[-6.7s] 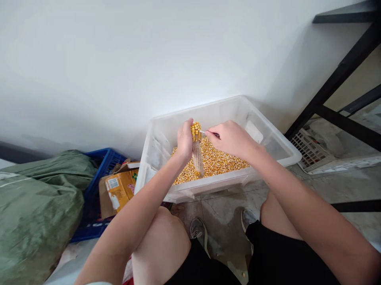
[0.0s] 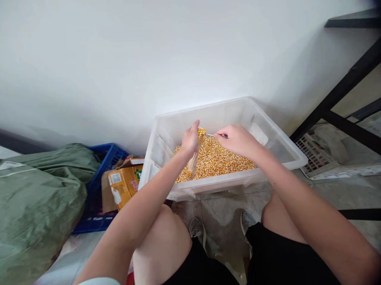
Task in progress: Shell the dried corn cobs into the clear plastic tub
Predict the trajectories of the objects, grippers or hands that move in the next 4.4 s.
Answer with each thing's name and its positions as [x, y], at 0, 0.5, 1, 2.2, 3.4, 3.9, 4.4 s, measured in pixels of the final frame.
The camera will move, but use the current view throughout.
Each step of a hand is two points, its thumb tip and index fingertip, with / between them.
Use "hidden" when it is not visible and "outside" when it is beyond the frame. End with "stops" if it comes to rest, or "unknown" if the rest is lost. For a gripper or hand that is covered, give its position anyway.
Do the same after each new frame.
red-handled screwdriver: [218, 135] [215, 137] [215, 139] [228, 138] [222, 163] stops
left hand: [199, 121]/[202, 132] [198, 120]/[200, 131] [205, 123]/[203, 134] [206, 130]/[197, 128] [205, 133]/[195, 129] [207, 132]/[198, 130] [205, 128]/[197, 128]
right hand: [216, 136]/[227, 144] [212, 136]/[221, 146] [214, 138]/[218, 147] [227, 141]/[228, 145] [206, 219]/[206, 213] unknown

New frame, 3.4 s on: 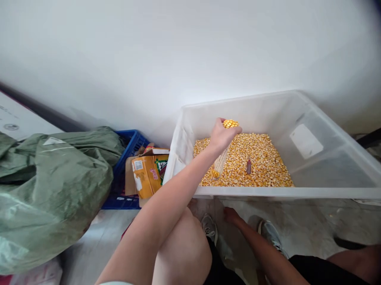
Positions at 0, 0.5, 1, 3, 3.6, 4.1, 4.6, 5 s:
dried corn cob: [224, 150] [226, 151] [228, 152] [248, 146] [239, 153] [246, 139] [249, 137] [251, 133]
left hand: [241, 129]/[228, 123] [245, 129]/[231, 125] [243, 124]/[231, 122] [257, 101]/[256, 113] [262, 111]/[265, 119] [265, 114]/[262, 114] [262, 118]/[261, 118] [259, 122]/[265, 120]

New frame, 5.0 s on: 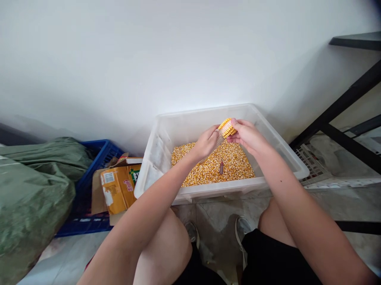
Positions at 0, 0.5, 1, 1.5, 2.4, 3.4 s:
dried corn cob: [215, 139] [214, 138] [214, 141] [209, 153] [209, 151] [204, 156]
left hand: [219, 130]/[225, 128] [227, 128]/[222, 135] [224, 128]/[221, 137] [225, 126]/[225, 137] [220, 124]/[218, 142] [217, 123]/[217, 143]
right hand: [231, 120]/[227, 125] [225, 119]/[225, 127] [227, 124]/[223, 129] [223, 126]/[225, 131] [219, 126]/[220, 138] [210, 136]/[213, 137]

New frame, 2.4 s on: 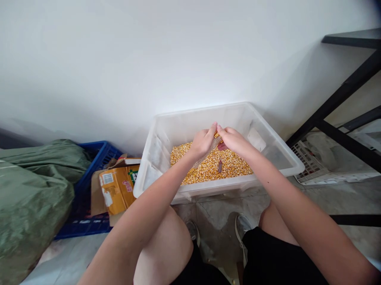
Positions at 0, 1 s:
right hand: [216, 125]/[217, 137] [207, 135]/[210, 136]

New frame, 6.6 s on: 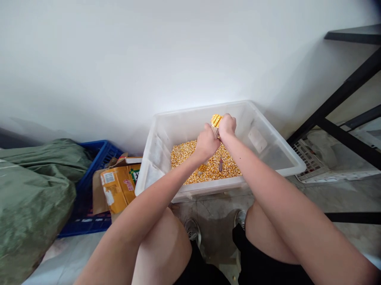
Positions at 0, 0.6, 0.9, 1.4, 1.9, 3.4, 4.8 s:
dried corn cob: [210, 141] [207, 144] [200, 143] [200, 144] [208, 141] [194, 139] [199, 146]
red-handled screwdriver: [221, 165] [221, 165] [221, 165] [221, 165] [221, 165] [233, 123] [216, 125]
left hand: [216, 139]/[213, 130] [213, 142]/[210, 134] [209, 136]/[204, 130] [210, 140]/[214, 133] [210, 126]/[215, 130] [205, 134]/[201, 131] [213, 138]/[209, 134]

